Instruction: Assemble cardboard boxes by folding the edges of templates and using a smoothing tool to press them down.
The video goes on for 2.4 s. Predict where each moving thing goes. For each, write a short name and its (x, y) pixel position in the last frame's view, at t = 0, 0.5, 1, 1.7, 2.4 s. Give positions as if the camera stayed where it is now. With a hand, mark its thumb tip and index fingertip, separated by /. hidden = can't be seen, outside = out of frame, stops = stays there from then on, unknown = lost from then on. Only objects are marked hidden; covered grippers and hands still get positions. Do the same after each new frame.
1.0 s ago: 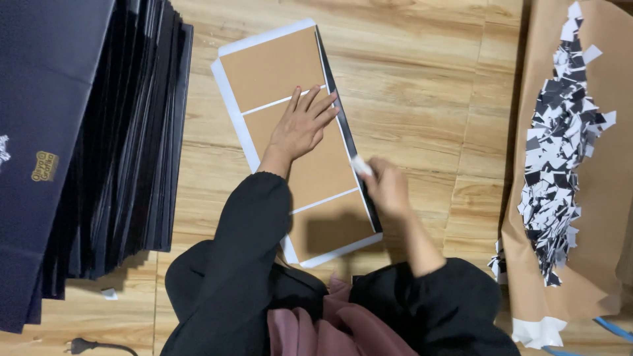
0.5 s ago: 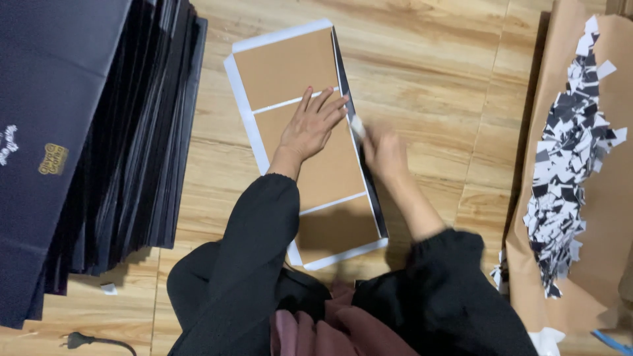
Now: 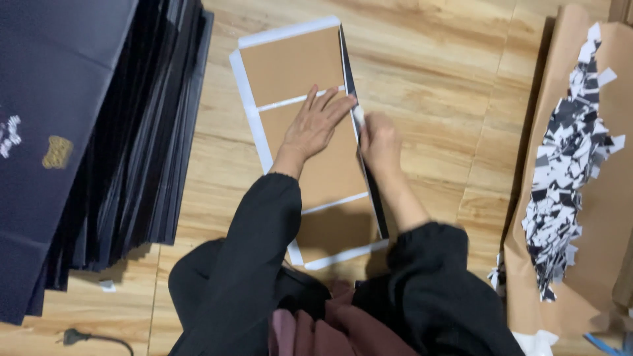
white smoothing tool: (359, 117) (361, 102) (351, 80) (348, 49) (362, 182)
left hand: (331, 124)/(353, 104) (332, 88)/(343, 68) (324, 82)/(343, 51) (324, 79)/(331, 72) (345, 188)/(340, 124)
right hand: (363, 130)/(363, 130) (360, 114)/(365, 112) (356, 97)/(357, 95) (348, 58)/(351, 51) (370, 179)/(370, 171)

